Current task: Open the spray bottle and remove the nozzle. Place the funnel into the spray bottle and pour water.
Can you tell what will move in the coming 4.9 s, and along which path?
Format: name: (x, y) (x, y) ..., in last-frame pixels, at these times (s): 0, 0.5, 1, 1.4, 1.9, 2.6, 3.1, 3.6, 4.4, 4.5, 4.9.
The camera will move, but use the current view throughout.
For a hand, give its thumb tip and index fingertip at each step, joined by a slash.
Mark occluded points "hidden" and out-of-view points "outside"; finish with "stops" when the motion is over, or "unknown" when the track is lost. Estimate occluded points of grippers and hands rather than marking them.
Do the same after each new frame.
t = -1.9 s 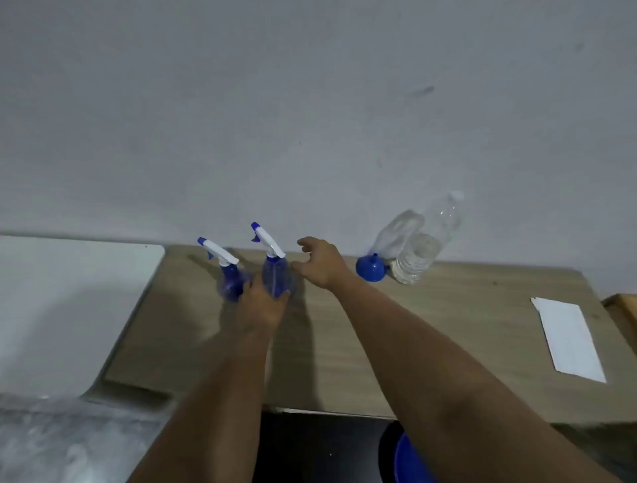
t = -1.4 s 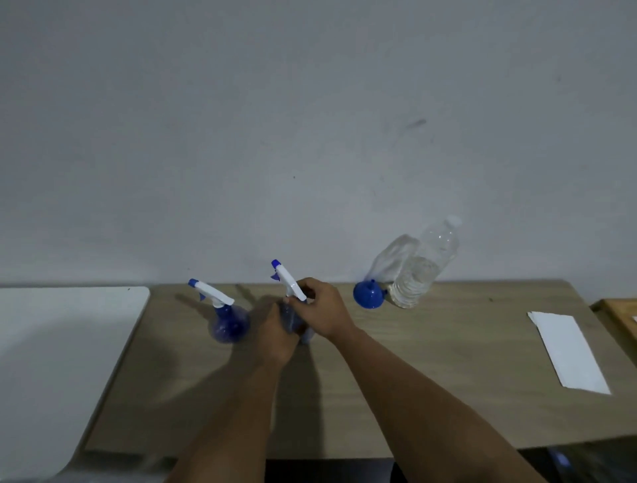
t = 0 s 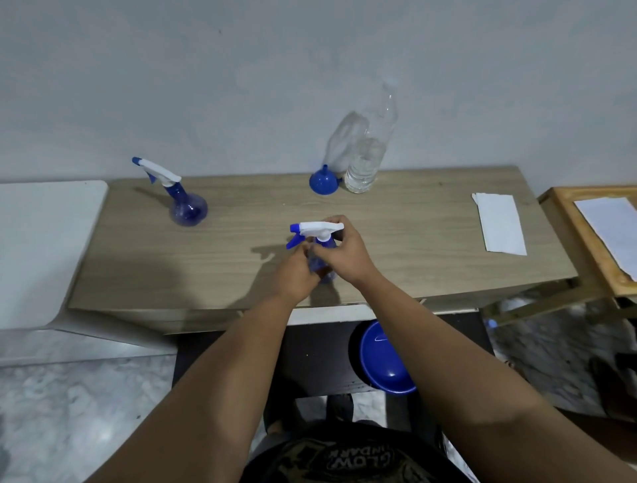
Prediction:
tall translucent blue spray bottle: (320, 261) (319, 259) (323, 260) (319, 257) (323, 253) (325, 247) (308, 220) (298, 205) (308, 225) (312, 228) (317, 241)
white nozzle with deep blue trigger: (316, 230) (317, 232) (321, 232) (325, 233) (362, 148) (361, 263) stops
blue plastic funnel: (324, 180) (324, 180) (324, 180) (324, 180) (324, 180) (324, 180) (324, 180) (315, 191) (335, 177) (325, 175) (310, 206)
left hand: (325, 271)/(319, 251) (329, 268)/(324, 254) (320, 270)/(322, 255) (325, 265)/(322, 245) (330, 268)/(320, 246) (328, 264)/(319, 237) (318, 247)/(308, 220) (314, 236)/(303, 217) (320, 249)/(309, 225) (319, 251)/(310, 229) (321, 250)/(310, 231)
right hand: (315, 249)/(321, 236) (316, 247)/(320, 233) (320, 247)/(327, 232) (325, 249)/(320, 235) (365, 166)/(370, 149) (370, 267)/(373, 255) (337, 195)/(340, 178) (321, 187)/(319, 173) (320, 183)/(340, 164) (317, 187)/(338, 167) (306, 233)/(322, 193)

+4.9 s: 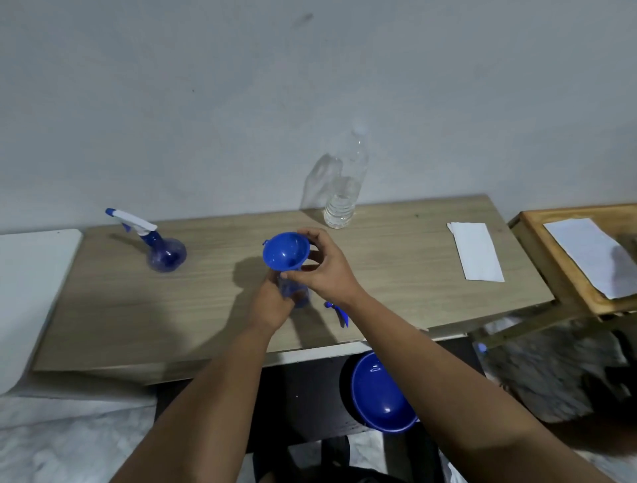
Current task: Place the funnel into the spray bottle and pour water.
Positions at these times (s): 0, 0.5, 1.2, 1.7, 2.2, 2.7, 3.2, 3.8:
tall translucent blue spray bottle: (294, 290) (295, 289) (311, 280) (311, 280) (311, 280) (311, 280) hidden hidden
blue plastic funnel: (287, 252) (300, 254) stops
clear plastic water bottle: (347, 179) (347, 179) (351, 188) (372, 230) stops
small white bottle cap: (359, 128) (359, 128) (364, 143) (387, 185) (389, 185) (391, 184) (417, 165) hidden
left hand: (301, 292)/(290, 274) (292, 300)/(288, 270) (370, 191)/(348, 162) (401, 228)/(364, 198) stops
right hand: (284, 279)/(299, 237) (297, 245)/(314, 208) (356, 149)/(368, 144) (378, 191)/(392, 187) (378, 195)/(392, 183) (388, 197)/(388, 183) (411, 171)/(413, 170) (375, 260)/(397, 229)

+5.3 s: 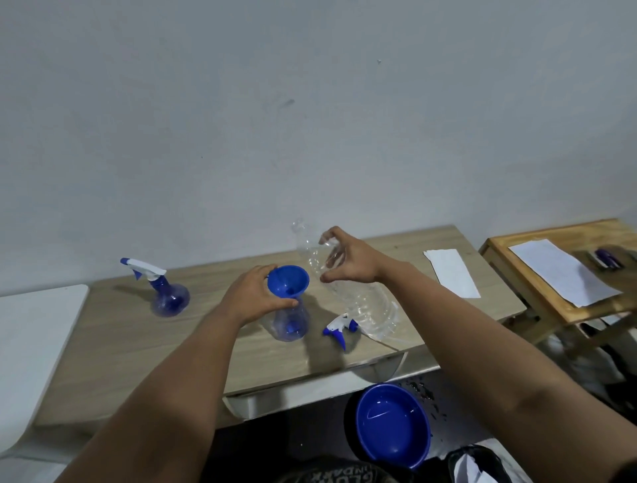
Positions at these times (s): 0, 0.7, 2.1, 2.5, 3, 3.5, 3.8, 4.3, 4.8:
blue plastic funnel: (288, 282) (288, 282) (286, 281) (287, 282) (287, 282) (287, 282) (287, 282) (287, 282) (273, 283)
clear plastic water bottle: (348, 282) (369, 304) (370, 302) (370, 308) (365, 243) (352, 239) stops
left hand: (299, 304)/(281, 267) (301, 303)/(290, 275) (302, 302)/(288, 277) (304, 307)/(266, 252) (298, 319)/(283, 298) (299, 312)/(293, 304) (302, 311)/(296, 301) (300, 312)/(293, 304) (298, 313)/(291, 310)
right hand: (322, 281)/(322, 246) (345, 305)/(338, 273) (342, 306)/(335, 269) (339, 306)/(332, 268) (348, 242)/(370, 208) (336, 241)/(361, 216) (335, 255)/(369, 222) (322, 270)/(323, 260) (290, 298)/(293, 277)

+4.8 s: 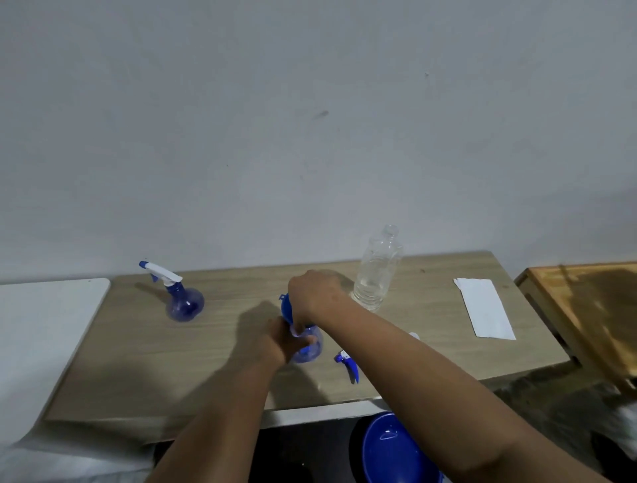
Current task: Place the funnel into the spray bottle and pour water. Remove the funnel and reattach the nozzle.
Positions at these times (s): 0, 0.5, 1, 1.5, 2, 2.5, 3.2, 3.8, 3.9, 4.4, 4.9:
tall translucent blue spray bottle: (307, 346) (305, 336) (303, 331) (305, 335) (305, 346) (303, 351) (303, 357) stops
white nozzle with deep blue trigger: (346, 362) (346, 362) (346, 362) (351, 352) (352, 357) (328, 256) (301, 322) (300, 324) (301, 325) (302, 325) (307, 314)
blue plastic funnel: (288, 309) (323, 278) (321, 308) stops
left hand: (311, 340)/(304, 334) (317, 340)/(310, 322) (310, 341)/(306, 317) (314, 343)/(310, 318) (316, 349)/(310, 328) (313, 355)/(305, 333) (309, 350)/(308, 332) (298, 345)/(307, 338) (299, 343)/(308, 334) (297, 351)/(306, 338) (324, 372)/(309, 350)
right hand: (304, 327)/(309, 306) (323, 298)/(334, 269) (310, 323)/(329, 305) (364, 360)/(372, 345) (368, 360)/(370, 350) (320, 267)/(322, 257) (307, 339)/(304, 325) (301, 347)/(306, 325) (303, 348)/(313, 337) (307, 338)/(306, 323) (298, 331)/(317, 329)

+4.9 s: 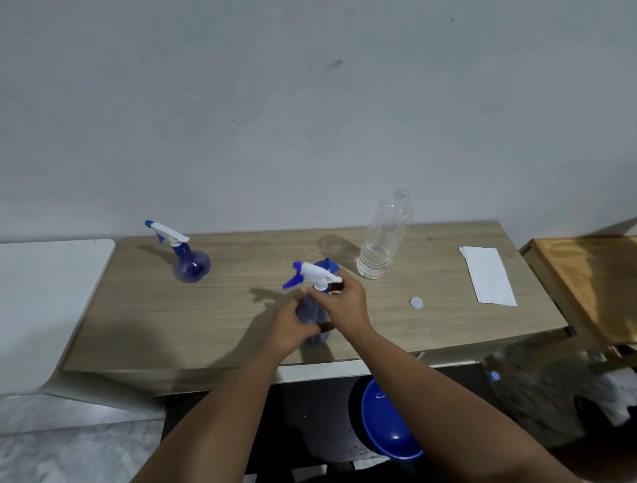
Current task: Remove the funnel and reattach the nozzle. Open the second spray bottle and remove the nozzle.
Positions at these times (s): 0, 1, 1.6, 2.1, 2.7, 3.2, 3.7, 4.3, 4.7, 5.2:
tall translucent blue spray bottle: (315, 317) (347, 389) (351, 390) (346, 382) (262, 272) (244, 244) stops
white nozzle with deep blue trigger: (316, 275) (314, 323) (316, 323) (308, 316) (246, 220) (234, 211) stops
round dark blue spray bottle: (191, 265) (191, 265) (191, 265) (191, 265) (191, 265) (191, 265) (191, 265) (185, 268) (216, 277) (326, 322)
white nozzle with light blue trigger: (167, 233) (167, 233) (167, 233) (167, 233) (167, 233) (167, 233) (167, 233) (166, 233) (201, 236) (325, 290)
left hand: (331, 329)/(316, 310) (270, 328)/(252, 307) (273, 329)/(251, 310) (273, 337)/(251, 313) (272, 288)/(250, 265) (248, 253)/(238, 244) (218, 281)/(212, 275) (173, 269)/(175, 267) (220, 286)/(211, 275) (322, 337)/(326, 313)
right hand: (306, 291)/(324, 290) (303, 333)/(316, 341) (299, 333)/(317, 340) (297, 327)/(311, 335) (232, 240)/(247, 226) (239, 232)/(236, 220) (243, 241)/(256, 235) (165, 254)/(172, 249) (202, 262)/(211, 253) (323, 309)/(334, 301)

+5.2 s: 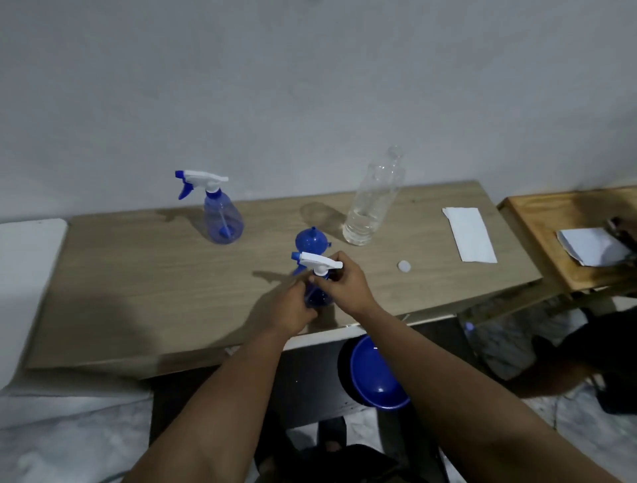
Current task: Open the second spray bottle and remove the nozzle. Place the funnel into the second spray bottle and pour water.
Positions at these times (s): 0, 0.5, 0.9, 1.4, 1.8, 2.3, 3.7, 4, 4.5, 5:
blue plastic funnel: (312, 241) (312, 241) (312, 241) (312, 241) (312, 241) (312, 241) (309, 233) (321, 227) (321, 252) (322, 252)
round dark blue spray bottle: (317, 294) (315, 299) (314, 297) (313, 297) (313, 296) (317, 294) (317, 290) (319, 282) (314, 283) (318, 280)
white nozzle with light blue trigger: (317, 262) (318, 272) (318, 272) (319, 271) (319, 259) (347, 254) (352, 279) stops
left hand: (315, 310)/(317, 285) (317, 309)/(311, 293) (321, 306)/(308, 298) (317, 306)/(311, 293) (321, 305)/(310, 291) (330, 309)/(315, 281) (325, 303)/(312, 275) (325, 293)/(315, 271) (328, 293)/(316, 278) (345, 287)/(300, 243)
right hand: (314, 281)/(325, 272) (316, 290)/(322, 275) (311, 291)/(322, 272) (318, 291)/(324, 271) (317, 276)/(320, 263) (357, 268)/(357, 267) (303, 245)/(308, 207) (310, 235)/(322, 209) (320, 283)/(335, 232) (356, 204)/(402, 175)

